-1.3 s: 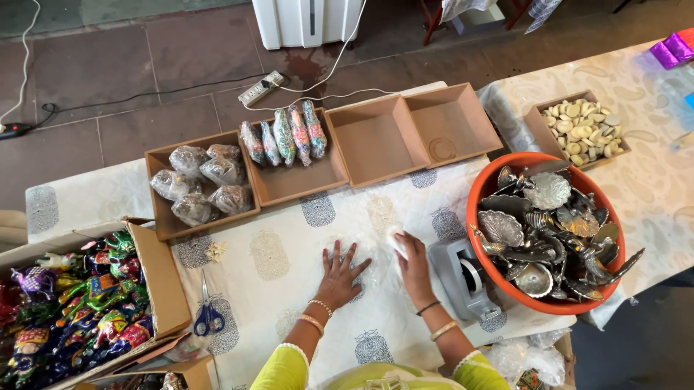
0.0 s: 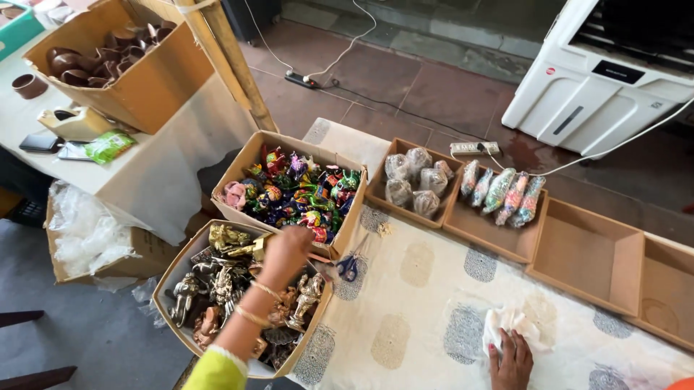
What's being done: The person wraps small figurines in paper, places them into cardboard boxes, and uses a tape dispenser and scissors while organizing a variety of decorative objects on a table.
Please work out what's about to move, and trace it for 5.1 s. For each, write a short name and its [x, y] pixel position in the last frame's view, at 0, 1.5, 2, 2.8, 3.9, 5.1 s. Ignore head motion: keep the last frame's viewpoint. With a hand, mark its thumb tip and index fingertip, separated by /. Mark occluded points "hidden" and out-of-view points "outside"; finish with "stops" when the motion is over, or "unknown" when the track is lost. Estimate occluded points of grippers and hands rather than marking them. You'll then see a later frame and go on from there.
white cloth: [510, 328] [511, 330] [505, 329] [509, 331] [503, 340] [496, 334]
green camel figurine with orange saddle: hidden hidden hidden [298, 219] [346, 240] [463, 336]
left hand: [310, 245]/[311, 244] [322, 238]/[322, 219] [289, 199]/[291, 196] [304, 211]/[302, 210] [332, 223]/[334, 214] [455, 319]/[455, 316]
right hand: [491, 345]/[501, 328] [493, 343]/[500, 329] [489, 345]/[496, 330] [490, 345]/[497, 330] [492, 350]/[499, 340] [485, 358]/[485, 336]

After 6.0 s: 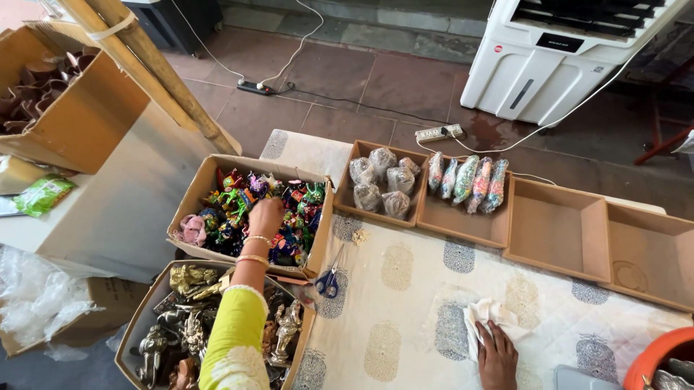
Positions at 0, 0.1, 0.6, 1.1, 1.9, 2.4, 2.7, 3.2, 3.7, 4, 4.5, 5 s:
white cloth: [490, 323] [490, 321] [490, 327] [490, 329] [479, 325] [485, 325] [484, 325] [487, 326] [477, 327] [497, 332] [467, 325] [479, 336]
small dark blue and orange figurine: hidden hidden [284, 192] [293, 192] [415, 297] [277, 201] hidden hidden hidden hidden hidden hidden
small green painted elephant figurine: hidden hidden hidden hidden hidden hidden [303, 215] [296, 224] [386, 277] [455, 325] [441, 331] [453, 331]
left hand: [276, 210]/[275, 204] [284, 210]/[286, 198] [284, 203]/[278, 185] [292, 204]/[287, 190] [413, 304]/[410, 292] [286, 213]/[274, 201] [307, 238]/[309, 226] [282, 219]/[285, 212] [370, 262]/[371, 256] [445, 308]/[447, 305] [439, 316]/[450, 309] [444, 323]/[452, 321]
right hand: [481, 345]/[478, 322] [482, 345]/[479, 322] [481, 349]/[477, 327] [481, 352]/[479, 330] [476, 346]/[475, 325] [478, 346]/[476, 325] [478, 346]/[476, 325] [479, 347]/[479, 326] [489, 336]/[488, 322] [511, 334]/[512, 324] [462, 353]/[459, 326] [486, 339]/[494, 326]

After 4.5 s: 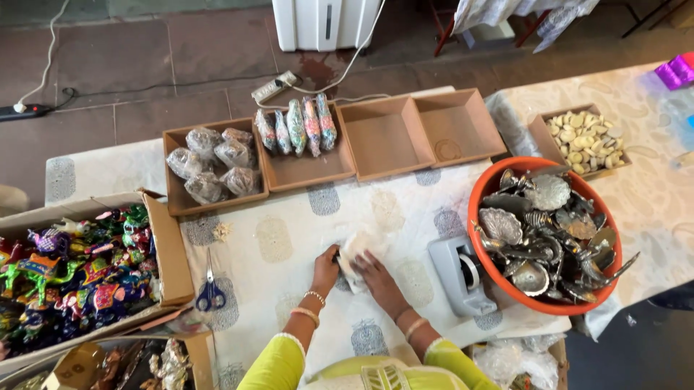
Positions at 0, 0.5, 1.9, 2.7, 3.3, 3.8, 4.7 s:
white cloth: [359, 255] [371, 258] [416, 246] stops
small green painted elephant figurine: [345, 271] [353, 265] [368, 263] [350, 257] [352, 256] [356, 254] [358, 252]
clear plastic wrapping sheet: [349, 271] [349, 271] [349, 271] [341, 269] [347, 263] [353, 258] [356, 258]
left hand: [337, 260]/[343, 249] [344, 263]/[349, 258] [346, 276]/[337, 255] [329, 282]/[317, 258] [340, 263]/[341, 258] [352, 255]/[350, 244] [346, 247]/[350, 245]
right hand: [365, 279]/[352, 260] [376, 257]/[377, 242] [367, 269]/[376, 254] [360, 261]/[347, 240] [363, 260]/[351, 243] [357, 260]/[356, 246] [358, 259]/[361, 241]

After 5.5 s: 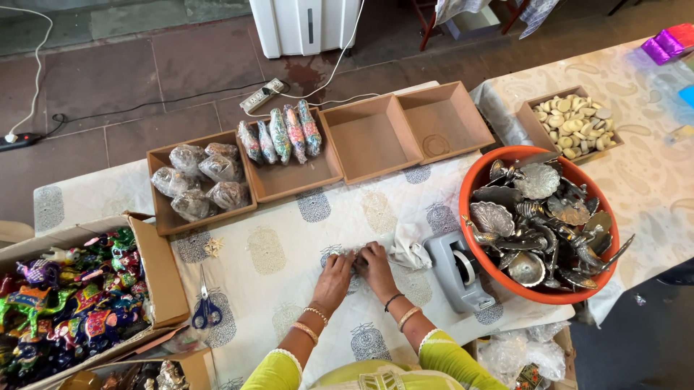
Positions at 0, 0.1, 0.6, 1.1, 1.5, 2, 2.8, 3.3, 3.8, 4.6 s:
left hand: [348, 274]/[350, 251] [345, 273]/[351, 251] [341, 276]/[351, 258] [340, 276]/[350, 254] [340, 275]/[353, 258] [342, 276]/[354, 258] [341, 276]/[353, 261] [341, 277]/[353, 262] [342, 277]/[353, 263] [353, 289]/[353, 260]
right hand: [358, 265]/[361, 255] [360, 263]/[362, 256] [371, 251]/[371, 241] [357, 277]/[355, 267] [372, 269]/[372, 255] [372, 271]/[375, 259] [368, 269]/[365, 259] [370, 265]/[367, 257] [366, 267]/[364, 257] [361, 266]/[364, 258]

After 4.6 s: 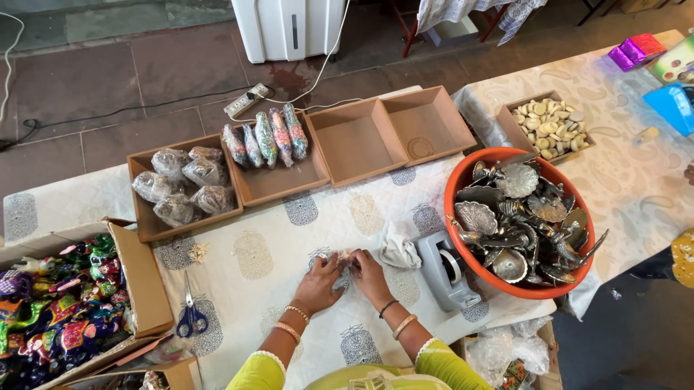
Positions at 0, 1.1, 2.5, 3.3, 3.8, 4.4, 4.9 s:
left hand: [342, 291]/[342, 262] [338, 280]/[341, 262] [337, 279]/[340, 265] [340, 277]/[342, 265] [339, 277]/[342, 262] [339, 277]/[340, 260] [332, 279]/[342, 265]

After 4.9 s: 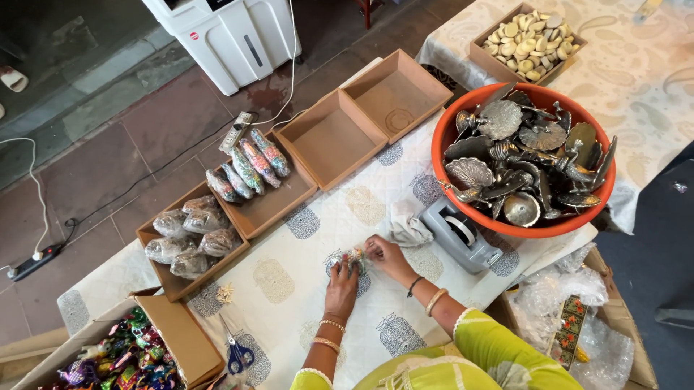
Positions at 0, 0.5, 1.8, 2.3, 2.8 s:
right hand: [366, 257]/[364, 249] [367, 259]/[363, 248] [367, 260]/[366, 250] [366, 262]/[360, 252] [351, 267]/[340, 259]

